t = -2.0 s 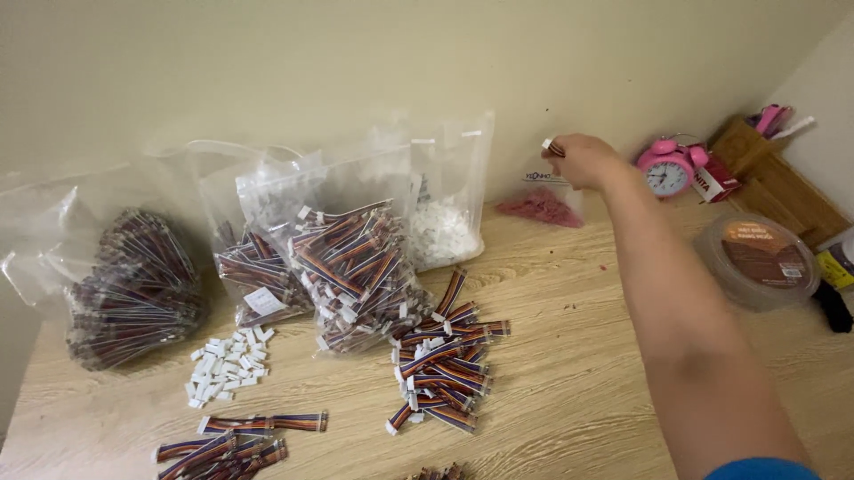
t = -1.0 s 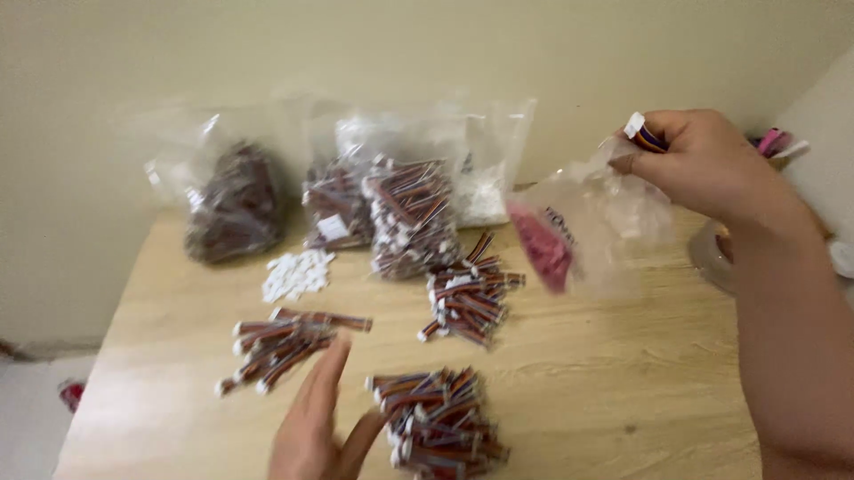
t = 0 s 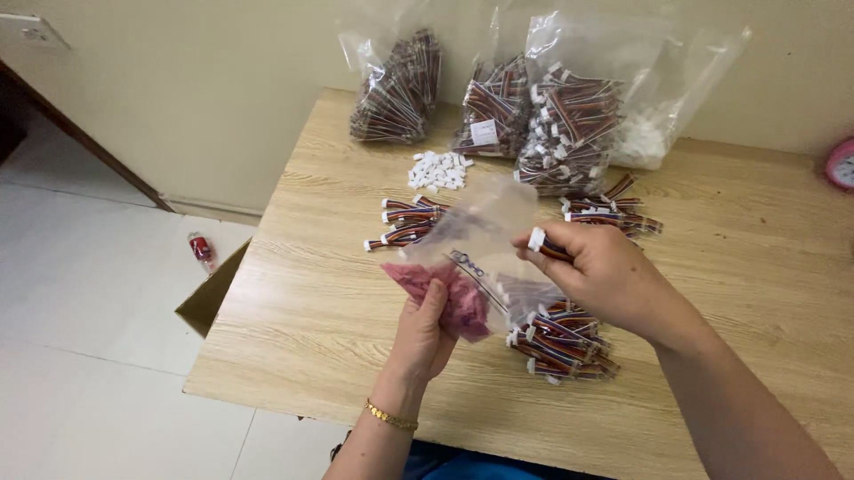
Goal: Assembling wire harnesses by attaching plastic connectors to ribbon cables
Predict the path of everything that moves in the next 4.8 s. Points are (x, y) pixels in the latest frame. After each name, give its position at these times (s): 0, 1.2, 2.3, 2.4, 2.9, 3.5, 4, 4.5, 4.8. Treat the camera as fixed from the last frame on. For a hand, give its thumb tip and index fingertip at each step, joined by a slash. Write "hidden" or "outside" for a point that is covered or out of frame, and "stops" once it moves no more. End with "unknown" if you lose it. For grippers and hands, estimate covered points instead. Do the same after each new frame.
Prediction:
clear plastic bag of small red pieces: (467, 267) (500, 289) (530, 288) (523, 286) (496, 277) (560, 309) (550, 328) (531, 317) (538, 319)
multicolored ribbon cable with white connector: (550, 247) (562, 284) (613, 253) (669, 239) (701, 302) (665, 325) (570, 334) (585, 336) (681, 308)
pinch of small red plastic pieces: hidden hidden hidden (630, 254) (681, 310) stops
left hand: (441, 281)/(448, 262) (472, 281)/(483, 267) (488, 247)/(516, 277) (481, 254)/(510, 288) (481, 253)/(504, 257) (508, 267)/(544, 316) (528, 297)/(544, 310) (524, 293)/(548, 294) (522, 280)/(555, 283)
right hand: (529, 253)/(514, 247) (535, 293)/(529, 288) (594, 265)/(589, 266) (635, 249)/(626, 250) (684, 310)/(685, 312) (636, 331)/(624, 311) (560, 344)/(554, 325) (583, 329)/(566, 318) (637, 300)/(630, 300)

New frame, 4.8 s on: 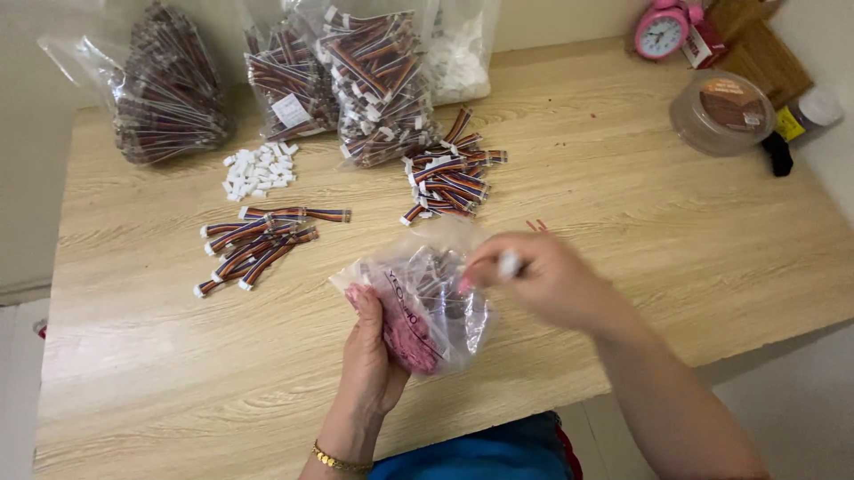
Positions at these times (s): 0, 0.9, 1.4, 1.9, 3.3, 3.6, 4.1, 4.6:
clear plastic bag of small red pieces: (414, 304) (415, 305) (432, 296) (547, 104) (525, 63) stops
multicolored ribbon cable with white connector: (516, 267) (593, 214) (539, 307) (609, 75) hidden (654, 336) (600, 317) (620, 318)
multicolored ribbon cable with white connector: hidden hidden hidden hidden hidden (241, 228) (241, 228) (213, 233)
small bunch of multicolored ribbon cables: (255, 249) (255, 249) (255, 249) (255, 249) (252, 252) (264, 252) (270, 285) (261, 293)
left hand: (358, 291)/(407, 270) (361, 293)/(406, 271) (391, 295)/(420, 274) (338, 320)/(338, 298) (240, 259)/(225, 239) (249, 263)/(237, 255) (235, 271)/(232, 264) (281, 209)/(280, 196)
right hand: (474, 274)/(470, 274) (567, 222)/(574, 224) (510, 333)/(500, 269) (589, 91)/(585, 87) (588, 293)/(593, 294) (629, 331)/(628, 342) (582, 318)/(589, 312) (600, 314)/(604, 314)

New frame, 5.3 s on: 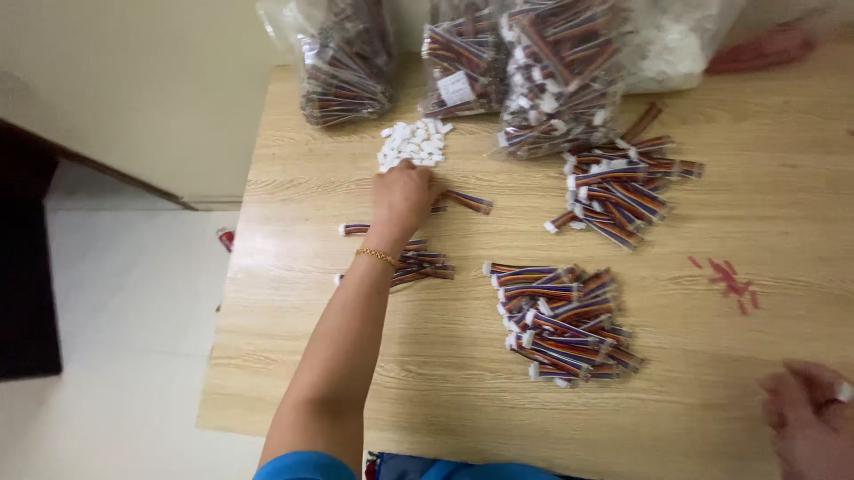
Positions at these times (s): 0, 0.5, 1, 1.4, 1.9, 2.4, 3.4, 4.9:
multicolored ribbon cable with white connector: (845, 393) (756, 376) (785, 407) (710, 444) (566, 387) (557, 379) (574, 376) (592, 318)
multicolored ribbon cable with white connector: (464, 201) (454, 215) (449, 213) (498, 221) (515, 326) (522, 334) (546, 337) (531, 325)
multicolored ribbon cable with white connector: (418, 202) (418, 202) (418, 202) (418, 202) (418, 202) (418, 202) (418, 202) (417, 224)
left hand: (440, 182)/(425, 182) (414, 200)/(436, 186) (415, 197)/(428, 176) (454, 242)/(445, 216) (494, 335)/(484, 296) (516, 339)/(511, 318) (514, 335)/(517, 317) (399, 231)/(409, 212)
right hand: (783, 371)/(787, 367) (690, 366)/(700, 338) (715, 396)/(727, 366) (633, 423)/(642, 382) (538, 378)/(527, 343) (529, 362)/(516, 340) (560, 377)/(560, 365) (593, 325)/(594, 325)

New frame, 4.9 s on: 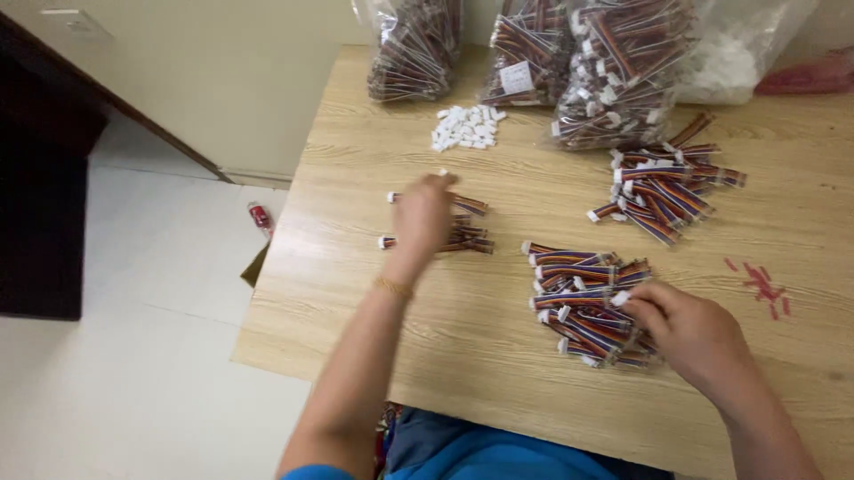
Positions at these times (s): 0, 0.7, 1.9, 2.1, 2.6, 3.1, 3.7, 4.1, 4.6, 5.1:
multicolored ribbon cable with white connector: (630, 301) (797, 293) (753, 348) (681, 344) (640, 318) (605, 327) (627, 336) (619, 330) (609, 324) (611, 335)
multicolored ribbon cable with white connector: (464, 203) (459, 181) (616, 277) (627, 295) (616, 292) (575, 301) (573, 303) (576, 308) (596, 307) (622, 308)
left hand: (450, 204)/(462, 187) (436, 194)/(440, 183) (555, 292)/(551, 276) (559, 299)/(561, 283) (557, 296)/(556, 283) (569, 308)/(559, 281) (578, 324)/(572, 289) (577, 313)/(576, 291) (576, 311)/(580, 297) (593, 329)/(596, 313)
right hand: (631, 307)/(631, 309) (764, 285)/(770, 288) (696, 354)/(685, 327) (637, 345)/(630, 339) (590, 332)/(593, 307) (596, 327)/(587, 296) (584, 336)/(588, 309) (587, 337)/(589, 302) (613, 322)/(618, 322) (619, 328)/(628, 335)

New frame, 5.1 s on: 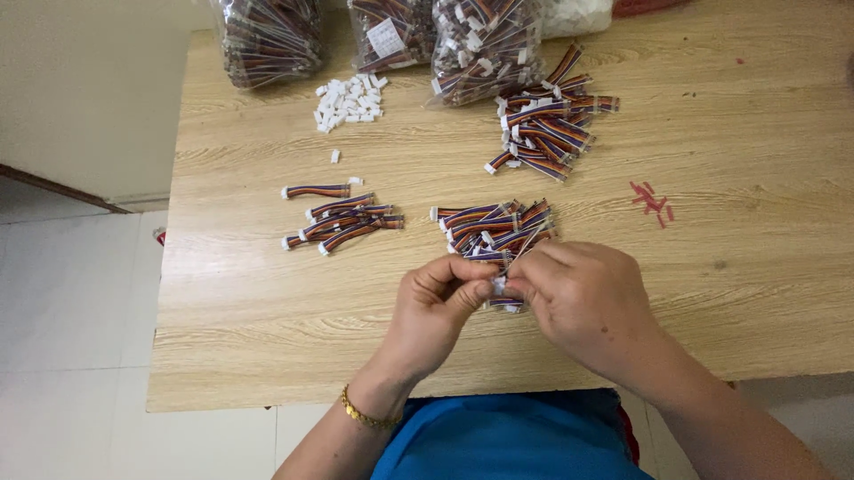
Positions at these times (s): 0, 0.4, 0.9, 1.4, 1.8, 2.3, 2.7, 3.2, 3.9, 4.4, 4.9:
multicolored ribbon cable with white connector: (504, 285) (535, 246) (717, 236) (676, 216) (690, 224) (566, 250) (530, 243) (502, 269) (514, 271) (525, 266) (586, 238)
multicolored ribbon cable with white connector: (514, 256) (476, 262) (476, 262) (476, 262) (476, 262) hidden hidden hidden hidden hidden hidden
multicolored ribbon cable with white connector: (316, 191) (316, 191) (318, 185) (291, 187) (445, 227) (499, 233) (478, 245) (465, 246) (471, 256) (477, 257) (496, 251)
left hand: (492, 283)/(493, 266) (439, 231)/(442, 203) (289, 195)/(290, 187) (282, 226)/(268, 214) (407, 254)/(406, 233) (472, 257)/(467, 235) (462, 253)/(461, 234) (473, 260)/(464, 236) (482, 266)/(474, 242) (481, 268)/(474, 244) (460, 258)/(462, 244)
right hand: (509, 277)/(520, 281) (541, 246)/(542, 246) (691, 234)/(691, 236) (655, 217)/(671, 226) (648, 239)/(654, 240) (533, 265)/(526, 260) (492, 271)/(493, 241) (486, 275)/(476, 250) (490, 278)/(482, 250) (493, 273)/(490, 255) (542, 253)/(537, 243)

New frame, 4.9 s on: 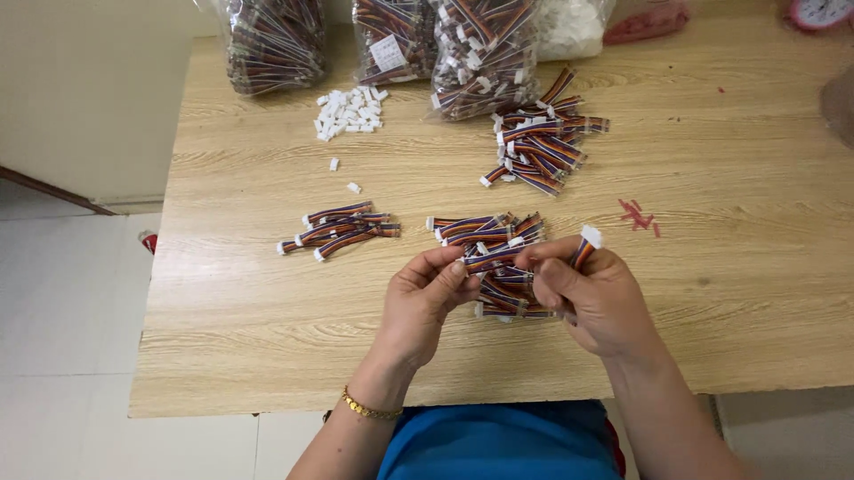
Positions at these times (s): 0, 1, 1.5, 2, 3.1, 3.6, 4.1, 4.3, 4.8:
multicolored ribbon cable with white connector: (584, 249) (562, 258) (566, 310) (542, 356) (556, 355) (539, 342) (527, 328) (516, 323) (513, 317)
multicolored ribbon cable with white connector: (496, 260) (505, 273) (514, 310) (518, 319) (505, 329) (504, 325) (497, 320) (491, 309) (498, 298)
left hand: (460, 266)/(462, 253) (480, 276)/(481, 264) (506, 316)/(504, 302) (524, 327)/(521, 316) (494, 327)/(495, 307) (499, 327)/(493, 303) (491, 322)/(487, 299) (493, 312)/(488, 292) (472, 305)/(474, 285)
right hand: (542, 263)/(537, 253) (524, 279)/(522, 255) (524, 320)/(519, 309) (536, 344)/(519, 324) (514, 351)/(513, 325) (503, 341)/(500, 317) (491, 332)/(490, 310) (496, 323)/(488, 305) (511, 319)/(516, 319)

